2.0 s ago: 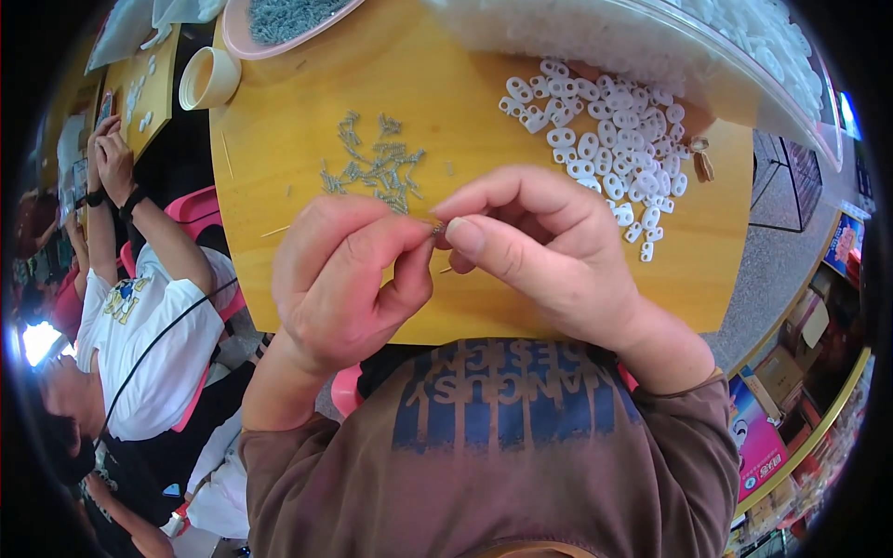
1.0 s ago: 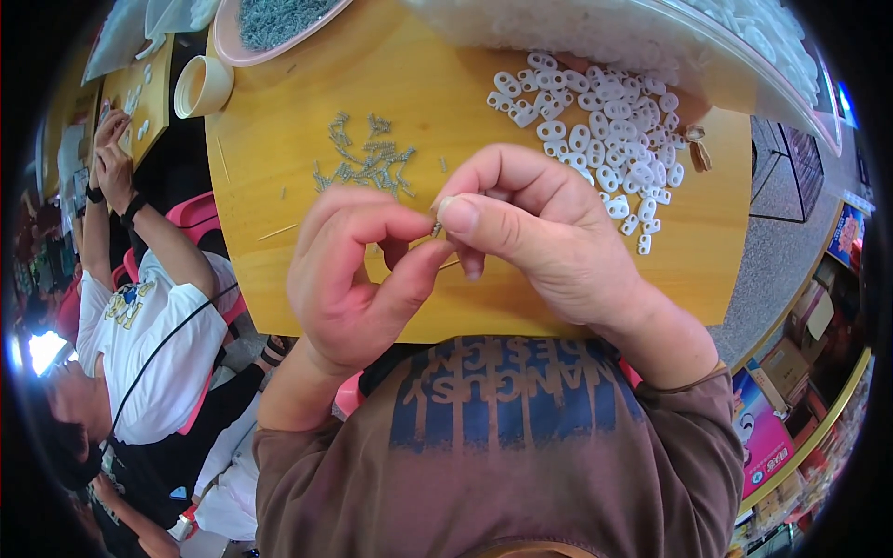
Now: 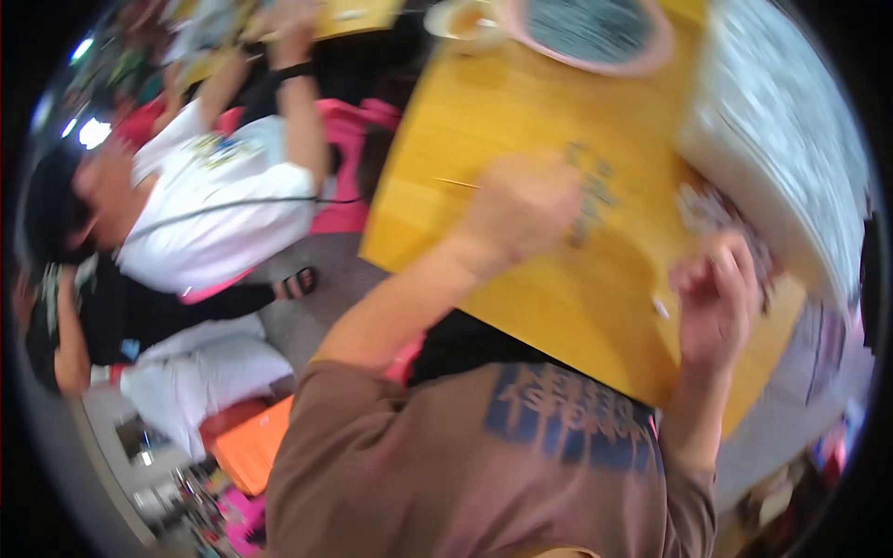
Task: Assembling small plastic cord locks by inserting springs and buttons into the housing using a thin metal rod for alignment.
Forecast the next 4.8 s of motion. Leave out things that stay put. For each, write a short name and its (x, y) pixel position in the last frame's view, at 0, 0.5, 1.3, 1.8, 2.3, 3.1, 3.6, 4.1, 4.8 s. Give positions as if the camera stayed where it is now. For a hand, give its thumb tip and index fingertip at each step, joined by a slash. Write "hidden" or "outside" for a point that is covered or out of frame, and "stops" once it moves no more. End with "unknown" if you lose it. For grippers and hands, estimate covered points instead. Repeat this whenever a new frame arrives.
small metal spring: (768, 278) (823, 294) (784, 262) (758, 244) (716, 281) hidden hidden hidden hidden
white cord lock button: hidden hidden hidden (685, 236) (684, 272) (673, 327) (681, 363) (698, 354) (707, 351)
white oval cord lock housing: hidden hidden hidden hidden hidden hidden hidden (732, 291) (678, 274)
left hand: (569, 195)/(564, 191) (562, 185)/(572, 178) (672, 278)/(684, 274) (679, 222)/(684, 230) (678, 256)/(685, 244) (652, 331)/(666, 300) (719, 289)/(728, 281) (722, 292)/(735, 283) (677, 284)/(680, 266)
right hand: (724, 253)/(714, 259) (832, 292)/(819, 277) (800, 255)/(781, 246) (776, 242)/(756, 240) (728, 282)/(723, 274) (686, 343)/(679, 332) (685, 370)/(685, 361) (700, 366)/(699, 354) (712, 359)/(711, 352)

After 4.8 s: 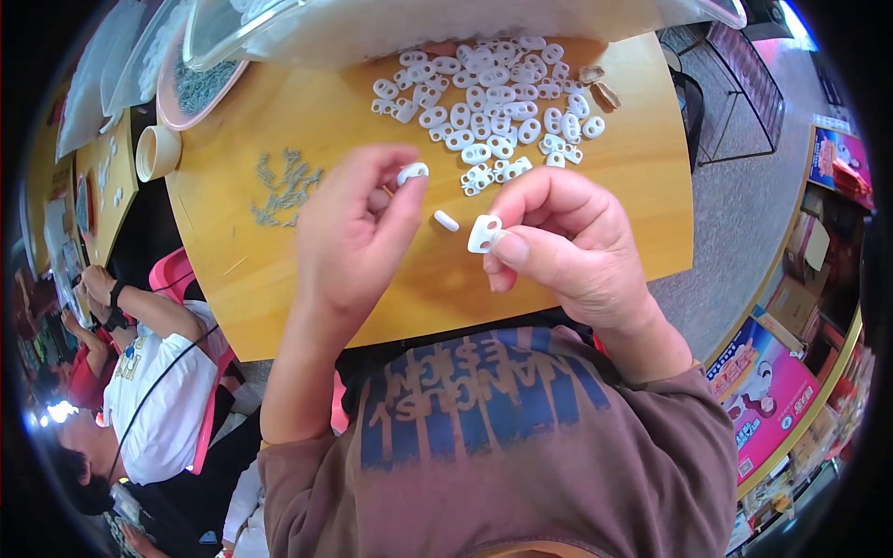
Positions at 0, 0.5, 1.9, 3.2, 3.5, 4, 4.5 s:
white cord lock button: (484, 233) (475, 241) (404, 278) (407, 272) stops
white oval cord lock housing: (412, 174) (395, 161) stops
left hand: (416, 186)/(410, 164) (411, 208)/(419, 168) (391, 287)/(396, 277) (401, 282)/(395, 277) unknown
right hand: (501, 236)/(498, 227) (492, 243)/(489, 234) (456, 260)/(443, 249) (440, 286)/(424, 262) (442, 270)/(414, 244) (448, 268)/(413, 263) (447, 289)/(432, 246)

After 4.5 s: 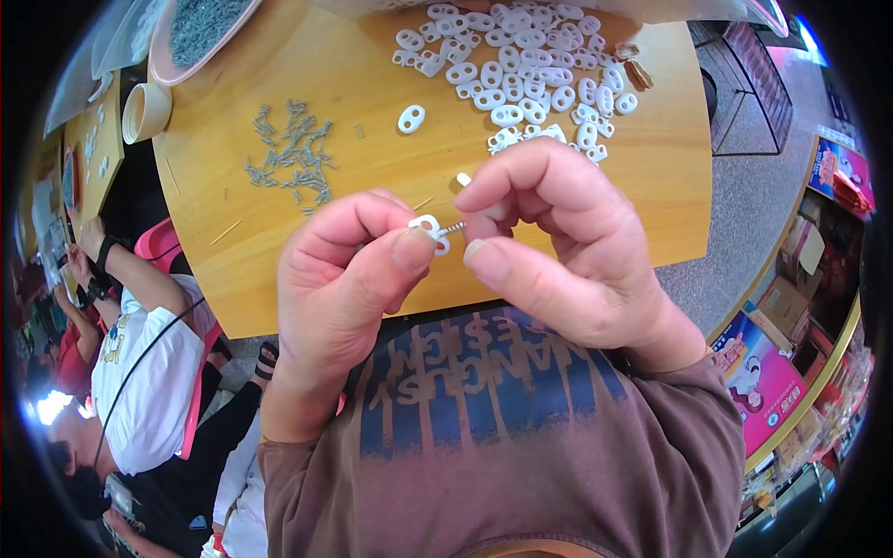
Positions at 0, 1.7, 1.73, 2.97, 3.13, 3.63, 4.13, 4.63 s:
small metal spring: (452, 229) (408, 224) (406, 225) (327, 261) (333, 258) (356, 269) (368, 271) (389, 274)
white cord lock button: (430, 234) (390, 233) (387, 234) (311, 270) (316, 266) (337, 277) (348, 279) (369, 280)
white oval cord lock housing: (410, 119) (410, 119) (410, 119) (388, 185) (391, 203) (400, 236) (405, 232) (416, 258)
left hand: (413, 236)/(415, 236) (374, 237)/(382, 235) (369, 239)/(377, 237) (296, 275)/(307, 272) (301, 273)/(313, 270) (317, 281)/(330, 275) (330, 283)/(341, 276) (352, 286)/(359, 285)
right hand: (480, 258)/(464, 207) (445, 178)/(433, 153) (450, 153)/(437, 128) (390, 193)/(363, 162) (395, 217)/(355, 160) (420, 225)/(399, 199) (425, 214)/(404, 194) (432, 222)/(410, 222)

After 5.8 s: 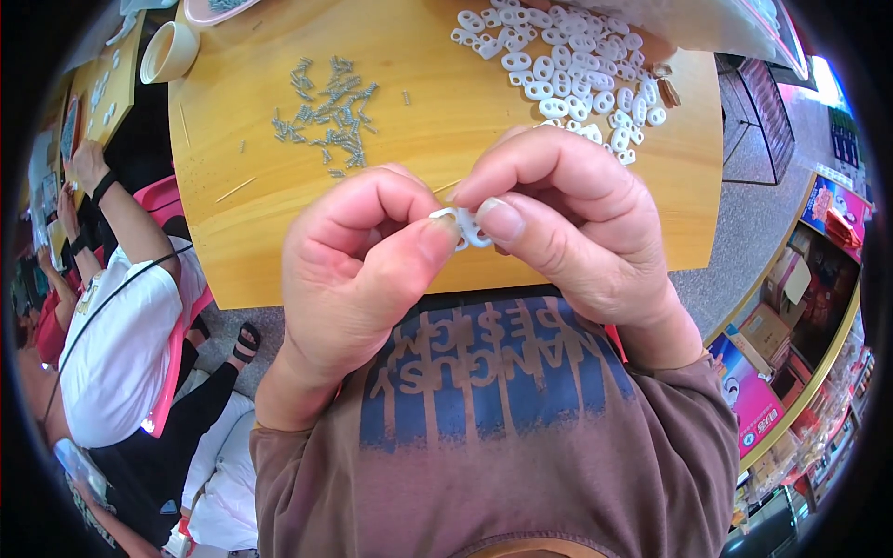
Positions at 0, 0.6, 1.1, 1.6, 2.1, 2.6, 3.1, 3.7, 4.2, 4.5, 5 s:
white cord lock button: (448, 227) (454, 217) (453, 220) (462, 231) (471, 245) (468, 251) (478, 262) (485, 267) (480, 268) stops
white oval cord lock housing: (473, 227) (479, 203) (477, 204) (478, 209) (480, 221) (475, 228) (484, 237) (488, 245) (483, 248) (482, 260) (479, 244)
left hand: (439, 228)/(433, 234) (432, 223)/(444, 219) (430, 220)/(436, 224) (440, 239)/(452, 236) (470, 264)/(437, 199) (466, 275)/(433, 199) (469, 286)/(439, 215) (481, 294)/(446, 230) (475, 293)/(439, 240) (475, 295)/(441, 251) (471, 293)/(437, 217)
right hand: (494, 220)/(471, 198) (509, 192)/(484, 165) (485, 254)/(470, 168) (476, 261)/(462, 180) (492, 277)/(463, 195) (495, 279)/(457, 200) (502, 286)/(466, 204) (507, 290)/(469, 201) (504, 286)/(466, 211) (500, 285)/(463, 228) (503, 287)/(456, 191)

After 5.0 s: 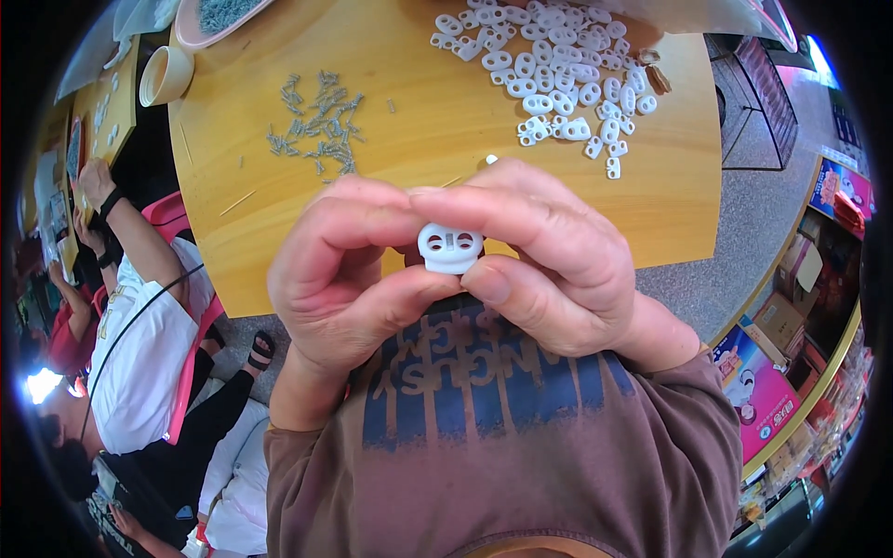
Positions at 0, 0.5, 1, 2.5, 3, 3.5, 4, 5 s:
white cord lock button: (449, 266) (454, 255) (491, 192) hidden hidden hidden hidden hidden
white oval cord lock housing: (451, 243) (452, 232) (492, 179) (503, 161) (507, 144) (512, 126) (538, 109) (485, 68)
clear plastic tub of finished cord locks: hidden hidden hidden (133, 128) (321, 285) (343, 290) (313, 293) (290, 256)
left hand: (450, 292)/(411, 218) (448, 282)/(409, 214) (231, 100)/(237, 84) (84, 236)/(114, 208) (188, 353)/(221, 308) (191, 360)/(225, 313) (189, 364)/(220, 320) (178, 340)/(208, 298)
right hand: (475, 285)/(421, 192) (482, 283)/(425, 181) (499, 198)/(479, 160) (513, 170)/(503, 140) (519, 149)/(517, 106) (516, 147)/(513, 107) (561, 131)/(539, 68) (565, 136)/outside

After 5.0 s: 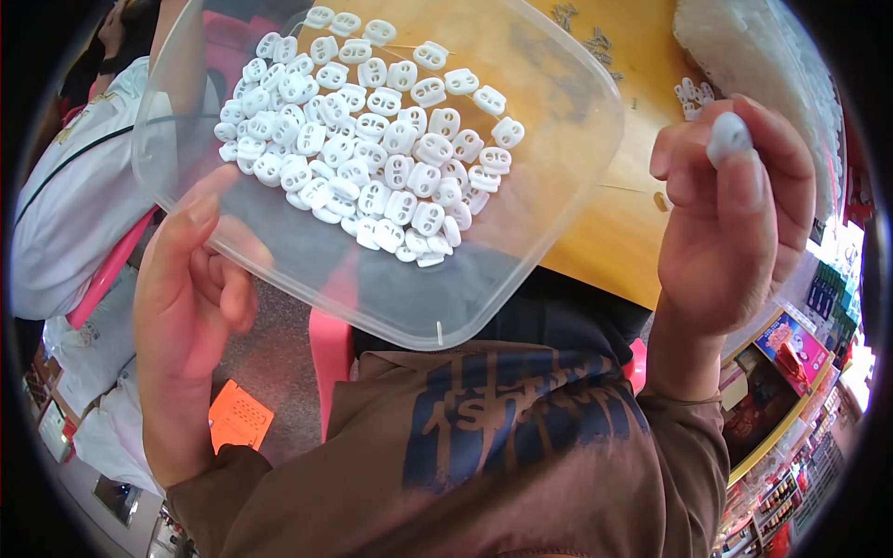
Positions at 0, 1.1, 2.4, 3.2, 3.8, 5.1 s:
white oval cord lock housing: (728, 138) (652, 116) (508, 142) hidden hidden (546, 478)
clear plastic tub of finished cord locks: (374, 156) (361, 125) stops
left hand: (189, 202)/(237, 172) (67, 162)/(96, 143) unknown
right hand: (737, 166)/(720, 85) (658, 130)/(661, 103) (541, 162)/(514, 106) (552, 159)/(528, 93) (524, 222)/(505, 188) (608, 431)/(460, 410)

